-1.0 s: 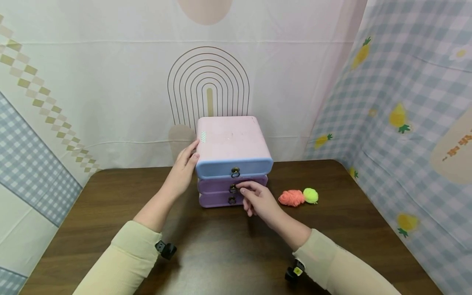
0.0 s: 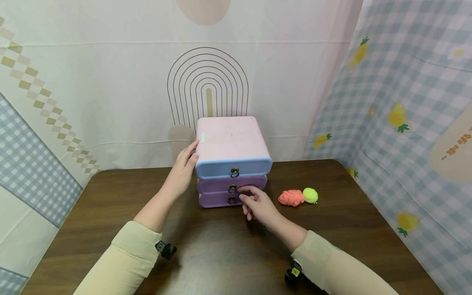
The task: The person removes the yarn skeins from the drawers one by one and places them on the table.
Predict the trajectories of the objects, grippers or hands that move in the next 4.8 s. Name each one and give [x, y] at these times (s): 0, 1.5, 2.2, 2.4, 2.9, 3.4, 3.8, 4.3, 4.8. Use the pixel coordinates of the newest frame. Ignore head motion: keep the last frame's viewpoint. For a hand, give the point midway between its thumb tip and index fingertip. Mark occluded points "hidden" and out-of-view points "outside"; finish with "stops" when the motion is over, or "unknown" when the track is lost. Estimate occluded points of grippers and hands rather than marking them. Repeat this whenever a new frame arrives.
purple drawer with ring pull: [232, 185] [232, 184] [232, 185] [232, 187] [234, 191] [235, 197] [235, 202] stops
right hand: [240, 193] [231, 195] [232, 195] [232, 196] [234, 203] [236, 214] [237, 224] [238, 229] [237, 232]

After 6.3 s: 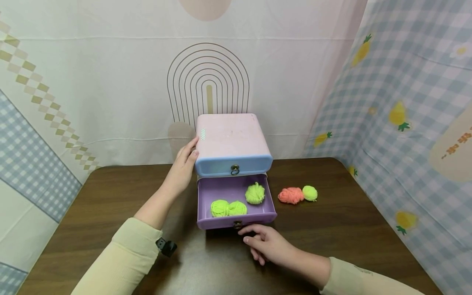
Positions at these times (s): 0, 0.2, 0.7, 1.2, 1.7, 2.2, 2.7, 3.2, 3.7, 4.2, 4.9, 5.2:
round neon green yarn ball: [255, 193] [255, 193] [255, 193] [255, 193] [255, 193] [255, 194] [255, 194] [255, 194] [256, 195] [254, 192] [264, 186] [275, 185]
right hand: [243, 236] [244, 236] [248, 227] [255, 207] [256, 197] [255, 197] [256, 196] [257, 196] [258, 196] [256, 194] [267, 188] [278, 187]

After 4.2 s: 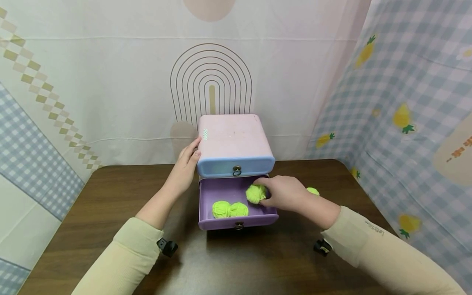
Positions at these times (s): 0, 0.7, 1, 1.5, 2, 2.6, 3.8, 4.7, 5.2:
round neon green yarn ball: [256, 193] [266, 188] [277, 186] [291, 197] [296, 210] stops
right hand: [258, 195] [268, 189] [280, 188] [294, 199] [297, 213] [295, 214] [293, 202] [262, 194] [239, 200]

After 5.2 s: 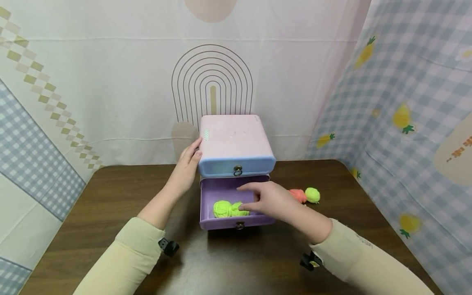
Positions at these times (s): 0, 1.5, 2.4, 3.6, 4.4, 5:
two-lobed neon green yarn skein: [231, 210] [232, 209] [233, 200] [277, 188] [313, 202] [319, 207]
right hand: [240, 199] [235, 211] [237, 203] [280, 191] [314, 204] [321, 206]

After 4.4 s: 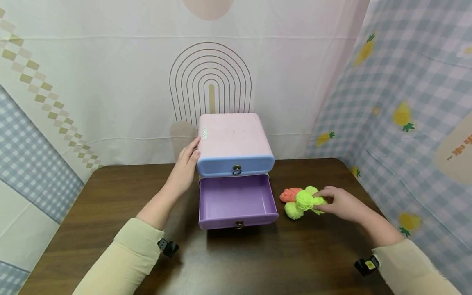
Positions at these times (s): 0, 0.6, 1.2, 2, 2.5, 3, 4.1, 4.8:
right hand: [313, 203] [320, 205] [319, 206] [320, 202] [309, 208] [295, 221] [263, 236] [249, 238]

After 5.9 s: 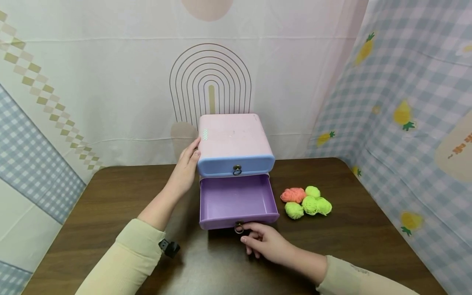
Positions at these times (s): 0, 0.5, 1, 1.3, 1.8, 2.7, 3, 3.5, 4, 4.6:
purple drawer with ring pull: [238, 203] [238, 204] [238, 202] [238, 200] [237, 192] [235, 182] stops
right hand: [242, 234] [240, 231] [241, 229] [241, 223] [238, 207] [235, 192] [236, 192] [242, 200] [240, 202] [238, 203]

